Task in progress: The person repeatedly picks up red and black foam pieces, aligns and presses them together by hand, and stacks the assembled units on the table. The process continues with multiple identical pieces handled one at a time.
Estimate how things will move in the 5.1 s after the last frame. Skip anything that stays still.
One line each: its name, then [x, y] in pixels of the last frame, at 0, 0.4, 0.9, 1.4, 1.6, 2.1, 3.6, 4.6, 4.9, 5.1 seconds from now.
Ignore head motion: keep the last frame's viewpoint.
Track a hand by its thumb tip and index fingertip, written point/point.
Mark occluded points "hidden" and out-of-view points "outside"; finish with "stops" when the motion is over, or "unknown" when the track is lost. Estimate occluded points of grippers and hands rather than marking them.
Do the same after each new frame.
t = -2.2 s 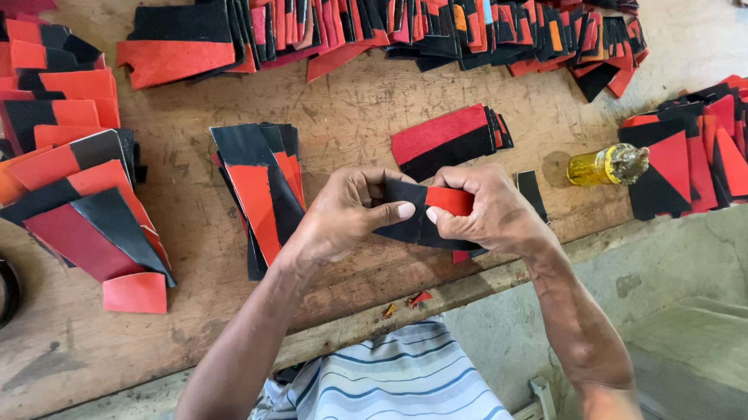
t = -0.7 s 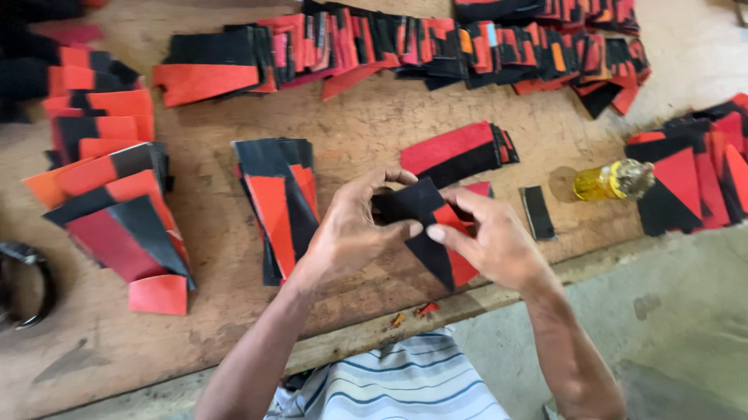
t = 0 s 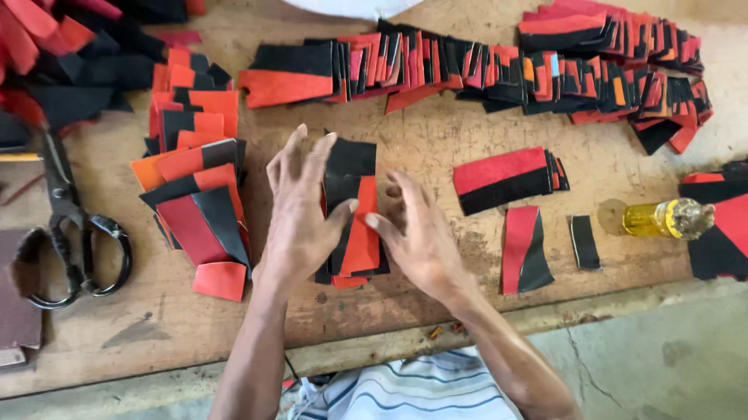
black piece with orange-red wedge: [353, 210] [336, 203] [327, 211] stops
crimson and black rectangular piece: [503, 180] [503, 180] [503, 180] [471, 185] [466, 185] [459, 238] [441, 262] stops
small black strip: hidden hidden hidden hidden hidden [513, 210] [499, 237] stops
left hand: [350, 211]/[329, 140] [339, 205]/[328, 144] [512, 234]/[519, 198] [535, 198]/[542, 173] [533, 168]/[526, 171] [503, 194]/[497, 193] [476, 238]/[479, 228] stops
right hand: [368, 222]/[390, 177] [362, 245]/[374, 201] [582, 189]/[586, 167] [549, 192]/[557, 170] [548, 193]/[557, 170] [548, 191]/[565, 174] [498, 226]/[492, 210] [493, 231]/[488, 214] stops

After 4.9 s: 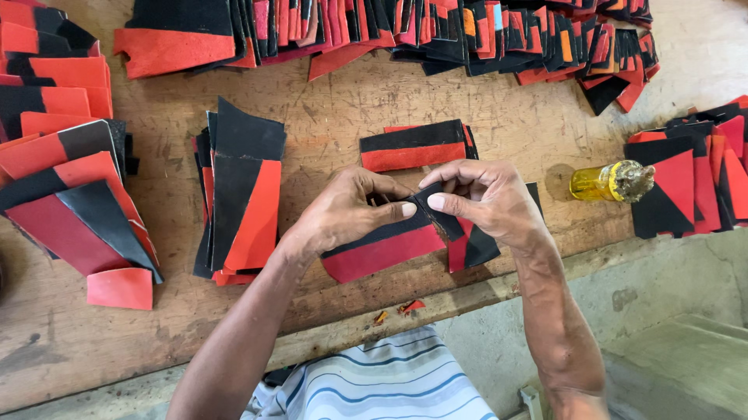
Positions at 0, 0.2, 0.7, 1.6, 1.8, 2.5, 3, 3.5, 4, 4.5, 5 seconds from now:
crimson and black rectangular piece: [381, 240] [382, 242] [382, 242] [387, 245] [386, 245] [457, 225] [449, 213] [447, 218] [440, 223] [448, 224] [449, 220]
small black strip: [438, 211] [438, 211] [436, 211] [442, 217] [441, 217] [416, 182] [408, 204] [411, 212] stops
left hand: [413, 213]/[416, 200] [413, 213]/[417, 203] [413, 211]/[413, 206] [417, 217]/[414, 210] [416, 215]/[414, 207] [415, 196]/[418, 165] [418, 183]/[426, 187] [422, 190]/[424, 196] [419, 193]/[422, 200] stops
right hand: [433, 203]/[427, 187] [432, 204]/[427, 189] [430, 204]/[423, 189] [429, 201]/[423, 194] [429, 201]/[424, 194] [436, 212]/[439, 191] [439, 188]/[437, 190] [440, 197]/[447, 200] [429, 202]/[443, 203] [437, 212]/[448, 203] [433, 212]/[447, 202]

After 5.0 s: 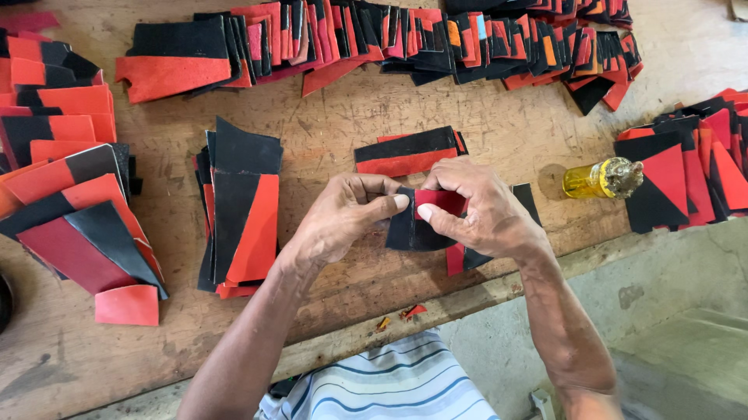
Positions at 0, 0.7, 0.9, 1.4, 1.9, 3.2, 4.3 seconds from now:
crimson and black rectangular piece: [437, 222] [438, 224] [438, 226] [436, 223] [439, 224] [407, 239] [409, 233]
small black strip: [401, 222] [399, 213] [399, 212] [404, 206] [404, 193] [364, 216] [364, 212]
left hand: [406, 203]/[408, 205] [407, 212]/[416, 197] [404, 213]/[410, 198] [410, 213]/[414, 196] [407, 203]/[410, 194] [347, 286]/[349, 240] [343, 289]/[350, 237]
right hand: [422, 215]/[435, 205] [419, 227]/[437, 216] [419, 229]/[439, 217] [417, 226]/[435, 218] [425, 198]/[439, 201] [373, 258]/[368, 218] [368, 258]/[354, 215]

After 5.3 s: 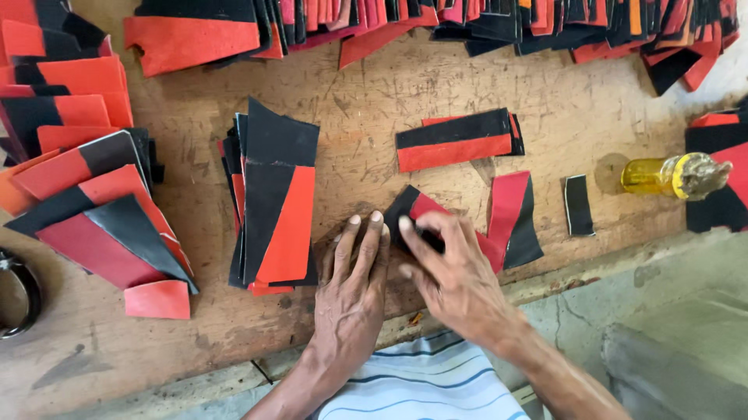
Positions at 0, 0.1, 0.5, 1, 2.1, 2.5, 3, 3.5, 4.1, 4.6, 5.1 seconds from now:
crimson and black rectangular piece: [444, 233] [441, 234] [439, 236] [445, 241] [431, 228] [450, 268] [445, 274] [413, 198] [287, 208] [292, 214] [292, 214]
small black strip: [400, 205] [399, 210] [397, 211] [398, 212] [397, 208] [412, 229] [414, 230] [413, 106] [265, 127] [281, 130] [281, 130]
left hand: [371, 284]/[380, 229] [374, 283]/[381, 229] [375, 282]/[379, 230] [376, 282]/[379, 230] [384, 251]/[379, 224] [429, 245]/[406, 209] [422, 260]/[401, 222] [274, 253]/[241, 221] [288, 243]/[226, 189] [426, 257]/[428, 208] [480, 179]/[494, 126]
right hand: [398, 268]/[392, 215] [397, 266]/[396, 212] [393, 268]/[400, 203] [388, 275]/[384, 224] [421, 245]/[443, 189] [433, 238]/[438, 211] [439, 235]/[433, 207] [417, 229]/[426, 183] [306, 240]/[309, 197] [502, 179]/[510, 149] [505, 156]/[515, 132]

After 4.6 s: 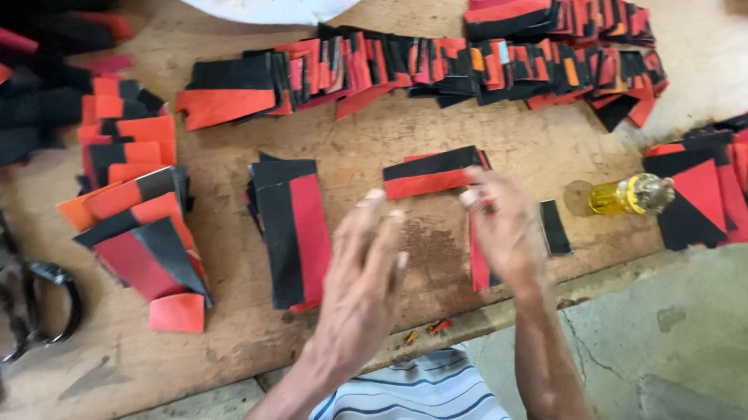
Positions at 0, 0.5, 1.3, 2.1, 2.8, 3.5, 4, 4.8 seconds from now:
narrow orange-red and black piece: [431, 171] [423, 179] [405, 189] [437, 233] [422, 242] [424, 252] [419, 260] [416, 260]
small black strip: hidden hidden hidden [457, 198] [451, 214] [491, 241] [469, 214] [471, 213]
red and black piece with black end: hidden hidden [460, 181] [444, 161] [440, 167] stops
left hand: [402, 257]/[397, 213] [455, 203]/[458, 158] [445, 183]/[442, 174] [439, 179]/[439, 193] [436, 201]/[436, 204] [441, 222]/[442, 219] [442, 233]/[442, 228] [438, 231]/[438, 226]
right hand: [469, 198]/[472, 174] [478, 186]/[483, 166] [474, 193]/[477, 169] [488, 161]/[507, 137] [460, 227]/[474, 176] [498, 239]/[495, 224] [471, 224]/[474, 210] [466, 221]/[465, 200]

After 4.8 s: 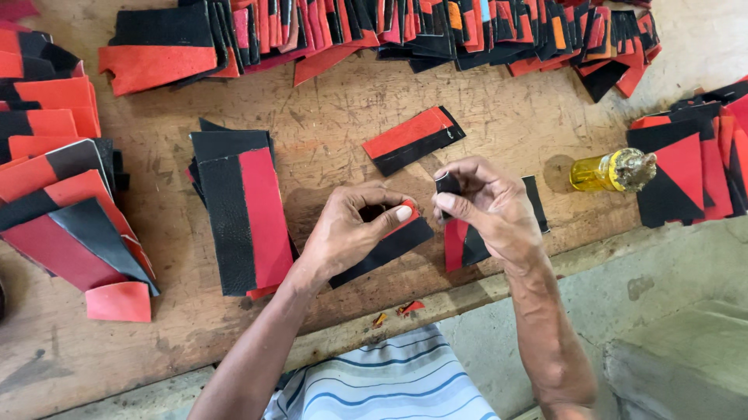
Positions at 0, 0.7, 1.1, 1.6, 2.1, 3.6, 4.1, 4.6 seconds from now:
narrow orange-red and black piece: [383, 245] [383, 248] [383, 248] [383, 249] [381, 250] [442, 252] [440, 220] [441, 221]
small black strip: [446, 192] [438, 222] [435, 220] [436, 223] [431, 218] [399, 186] [398, 190] [406, 197]
left hand: [410, 212]/[410, 206] [412, 223]/[415, 211] [412, 225]/[415, 211] [413, 224]/[414, 213] [410, 214]/[412, 212] [407, 208]/[404, 189] [405, 202]/[407, 173] [408, 204]/[413, 182]
right hand: [441, 202]/[441, 178] [435, 205]/[433, 181] [429, 203]/[426, 180] [425, 205]/[421, 179] [425, 198]/[419, 176] [419, 215]/[419, 188] [423, 208]/[426, 197] [425, 213]/[423, 200]

